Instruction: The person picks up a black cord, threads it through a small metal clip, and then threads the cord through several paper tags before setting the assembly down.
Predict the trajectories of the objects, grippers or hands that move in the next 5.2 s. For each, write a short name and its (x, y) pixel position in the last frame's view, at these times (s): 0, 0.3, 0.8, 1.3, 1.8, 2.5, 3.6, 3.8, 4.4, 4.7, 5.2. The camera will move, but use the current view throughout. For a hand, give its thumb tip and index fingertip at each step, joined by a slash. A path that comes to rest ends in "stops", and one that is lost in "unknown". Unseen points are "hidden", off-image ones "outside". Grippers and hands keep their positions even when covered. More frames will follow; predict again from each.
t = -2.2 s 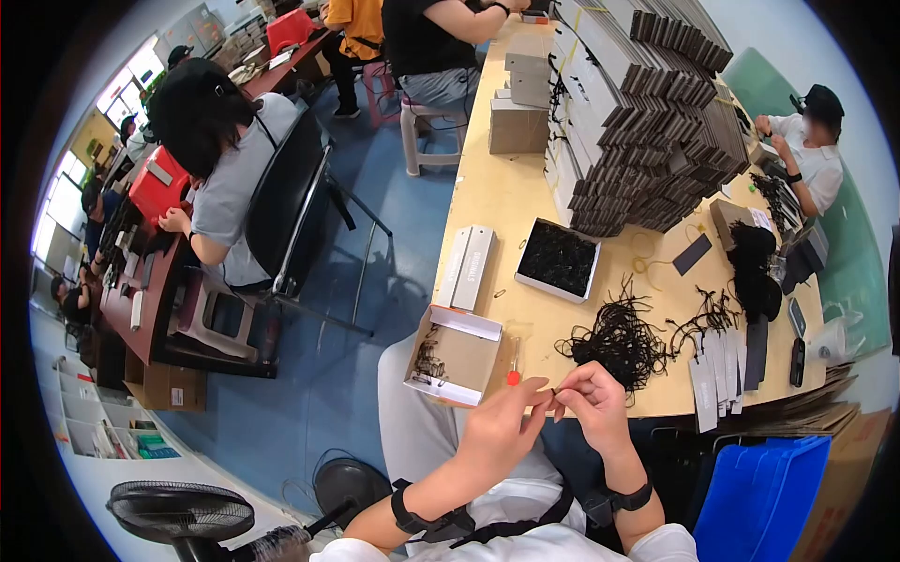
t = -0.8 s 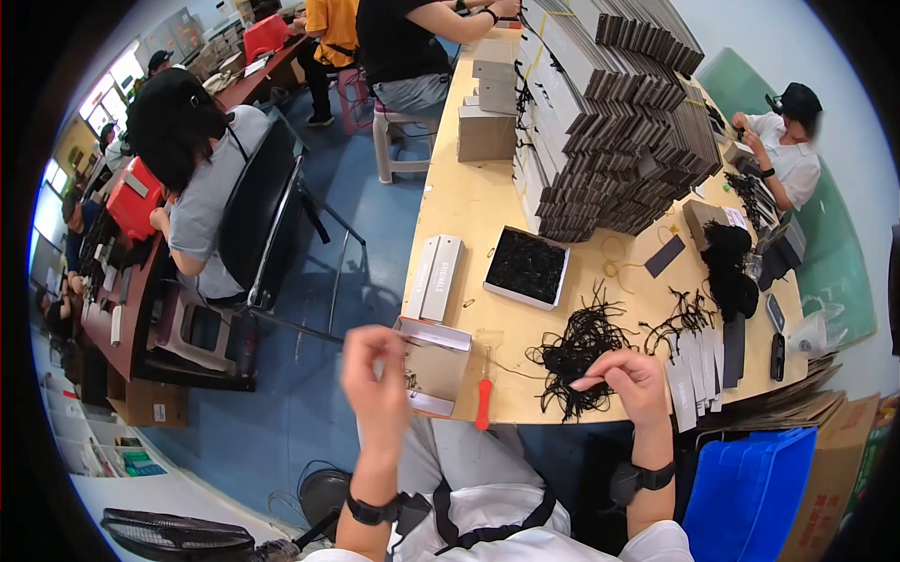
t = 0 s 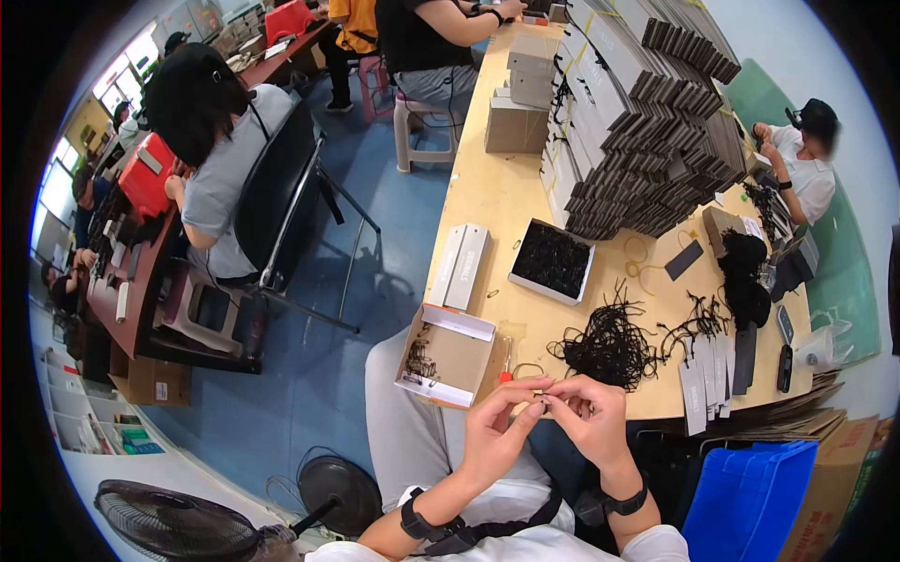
black cord with small metal clip: (536, 385) (534, 394) (536, 394) (530, 393) (532, 397) (552, 391) (535, 419) (537, 422) (535, 417) (532, 409) (528, 401)
left hand: (540, 408)/(542, 401) (528, 410)/(529, 404) (530, 419)/(533, 416) (537, 424)/(538, 416) (538, 415)/(540, 416) (533, 397)/(527, 395) (540, 427)/(546, 424) (537, 428)/(547, 428) (538, 423)/(543, 415) (537, 419)/(541, 408) (533, 402)/(527, 397)
right hand: (549, 400)/(549, 391) (546, 411)/(543, 397) (561, 417)/(564, 412) (552, 422)/(553, 410) (550, 416)/(554, 410) (565, 384)/(569, 381) (554, 419)/(557, 416) (550, 426)/(558, 415) (546, 417)/(559, 406) (550, 415)/(557, 402) (546, 402)/(552, 395)

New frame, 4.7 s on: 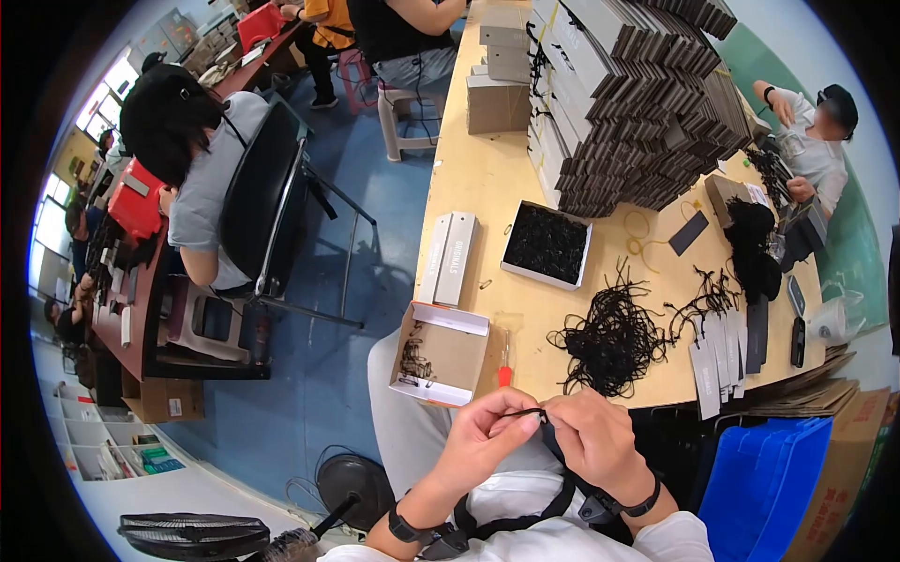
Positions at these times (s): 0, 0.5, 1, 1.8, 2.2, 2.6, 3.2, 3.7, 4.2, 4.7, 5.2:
black cord with small metal clip: (529, 412) (525, 404) (525, 407) (521, 407) (536, 411) (520, 413) (517, 414) (522, 423) (530, 426) (542, 441) (507, 448)
left hand: (535, 422)/(539, 410) (530, 403)/(523, 399) (526, 405)/(521, 397) (529, 410)/(528, 406) (526, 412)/(524, 407) (530, 416)/(527, 410) (525, 416)/(525, 408) (530, 425)/(528, 414) (531, 423)/(535, 418) (524, 437)/(524, 419) (469, 442)/(461, 429)
right hand: (549, 417)/(555, 404) (545, 402)/(550, 395) (545, 404)/(549, 397) (546, 411)/(550, 405) (549, 413)/(553, 406) (549, 411)/(550, 406) (551, 417)/(540, 397) (557, 418)/(548, 405) (536, 434)/(534, 410) (555, 445)/(557, 441) (563, 455)/(566, 448)

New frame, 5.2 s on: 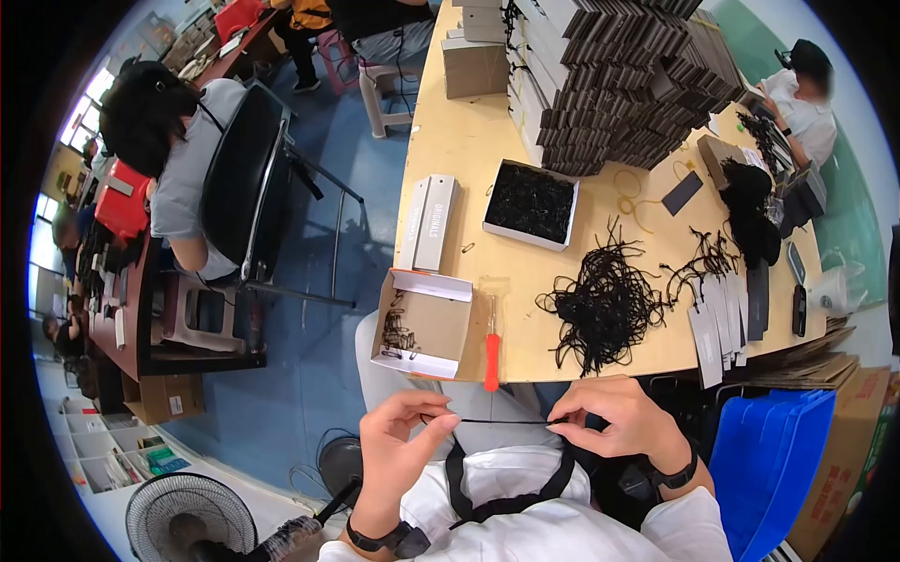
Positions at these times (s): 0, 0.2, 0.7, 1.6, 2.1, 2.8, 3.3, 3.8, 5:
black cord with small metal clip: (499, 421) (495, 425) (498, 426) (479, 430) (486, 448) (524, 305) stops
bunch of light gray paper tags: (413, 221) (413, 221) (413, 221) (413, 221) (413, 221) (417, 201) (417, 194) (427, 183) (421, 157)
bunch of black paper tags: (758, 301) (758, 301) (758, 301) (758, 301) (758, 301) (780, 279) (765, 289) (762, 295) (788, 281)
left hand: (454, 416)/(445, 402) (434, 410)/(426, 405) (432, 425)/(439, 420) (402, 417)/(410, 395) (418, 422)/(426, 418) (437, 218)/(403, 208) (424, 203)/(397, 209) (421, 192)/(415, 193) (431, 171)/(412, 175)
right hand: (556, 428)/(559, 420) (554, 428)/(557, 420) (556, 415)/(554, 409) (545, 435)/(543, 429) (546, 465)/(545, 462) (771, 290)/(773, 292) (761, 306)/(772, 310) (772, 296)/(774, 304) (781, 286)/(785, 289)

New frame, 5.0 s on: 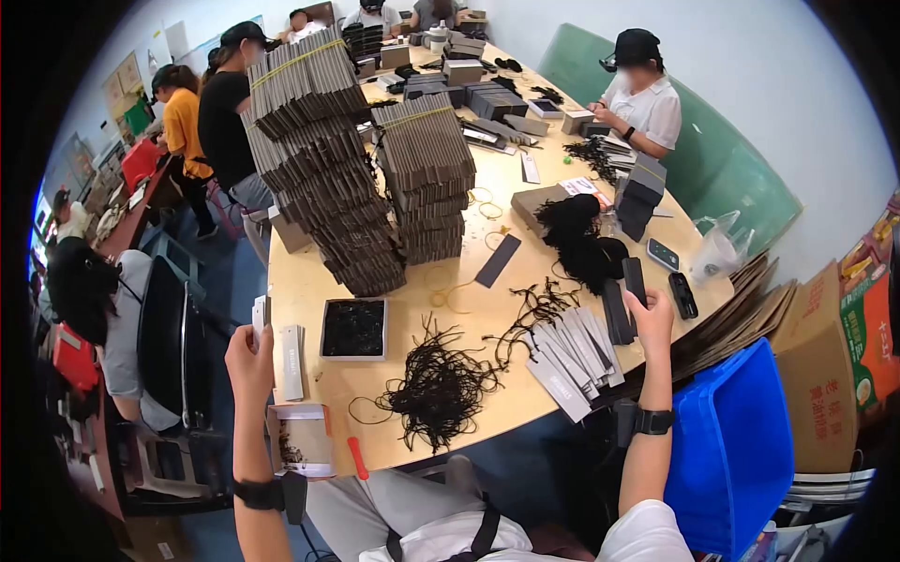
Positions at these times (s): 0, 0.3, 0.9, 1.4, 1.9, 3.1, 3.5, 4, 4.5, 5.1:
bunch of light gray paper tags: (262, 320) (275, 364) (342, 522) (342, 532) (352, 535) (362, 526) (365, 526) (343, 527) (368, 524) (364, 527)
bunch of black paper tags: (634, 285) (606, 323) (419, 503) (398, 510) (402, 502) (416, 499) (419, 506) (404, 512) (394, 486) (394, 501)
left hand: (268, 331)/(260, 335) (286, 378)/(273, 366) (360, 526)/(339, 519) (359, 533)/(339, 530) (370, 535)/(347, 530) (379, 525)/(359, 524) (381, 525)/(363, 523) (358, 520)/(348, 513) (386, 525)/(372, 514) (382, 526)/(366, 517)
right hand: (627, 294)/(639, 292) (597, 330)/(608, 312) (424, 508)/(432, 489) (407, 509)/(415, 495) (405, 502)/(414, 490) (418, 505)/(425, 491) (422, 510)/(429, 498) (404, 507)/(407, 505) (395, 484)/(402, 477) (391, 515)/(394, 498)

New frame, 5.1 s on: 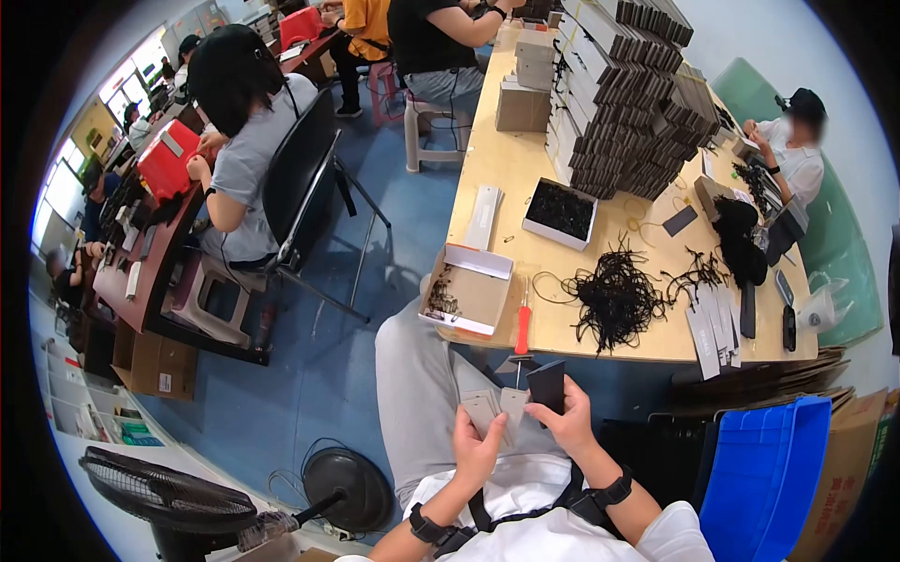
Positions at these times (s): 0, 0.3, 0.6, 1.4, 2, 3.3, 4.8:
bunch of light gray paper tags: (489, 410) (489, 406) (486, 404) (482, 409) (483, 387) (484, 407) (480, 414)
left hand: (504, 416)/(488, 401) (507, 415)/(489, 400) (504, 410)/(488, 397) (492, 408)/(474, 399) (495, 389)/(479, 381) (500, 414)/(485, 403) (493, 422)/(486, 409)
right hand: (527, 405)/(538, 387) (521, 403)/(534, 383) (521, 400)/(535, 379) (526, 399)/(539, 386) (549, 393)/(556, 381) (539, 381)/(547, 374) (540, 395)/(544, 386)

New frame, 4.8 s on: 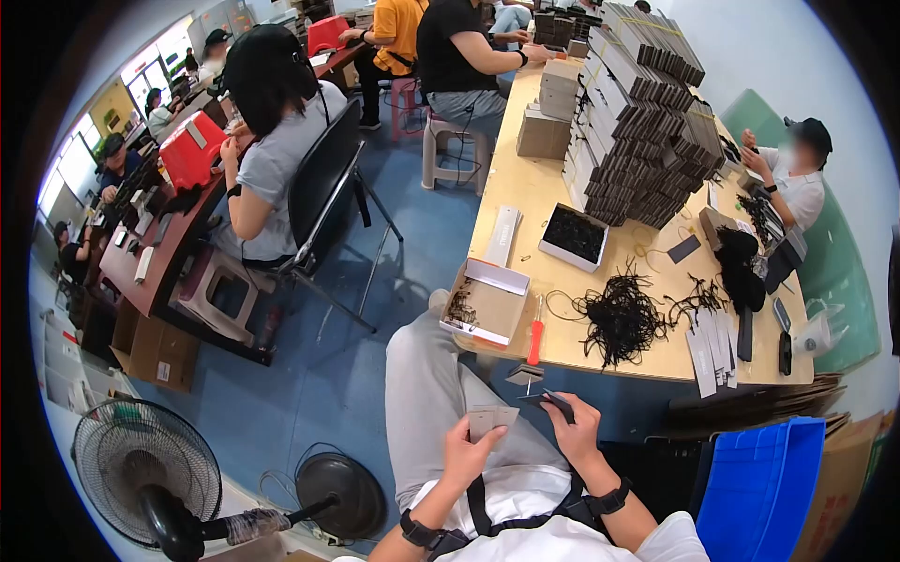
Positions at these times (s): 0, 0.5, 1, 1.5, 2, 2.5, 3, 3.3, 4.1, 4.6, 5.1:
bunch of light gray paper tags: (489, 420) (494, 418) (511, 412) (479, 401) (503, 416) (507, 407) (473, 401) (515, 410) (528, 377) stops
bunch of black paper tags: (555, 405) (552, 392) (578, 385) (551, 403) (552, 410) (564, 393) (542, 402) (546, 392) (538, 391) (536, 380) (536, 380)
left hand: (502, 428)/(495, 416) (505, 426)/(499, 415) (523, 417)/(516, 404) (492, 402)/(484, 398) (509, 422)/(505, 419) (517, 411)/(509, 404) (482, 397)/(480, 391) (518, 417)/(511, 408) (476, 328)/(478, 324) (507, 243)/(484, 231) (504, 241)/(489, 230)
right hand: (548, 404)/(553, 396) (542, 397)/(547, 385) (563, 397)/(571, 387) (547, 407)/(552, 398) (546, 411)/(551, 403) (557, 393)/(561, 385) (537, 413)/(542, 410) (544, 396)/(548, 391) (534, 399)/(546, 396) (766, 322)/(779, 326) (761, 325)/(778, 331)

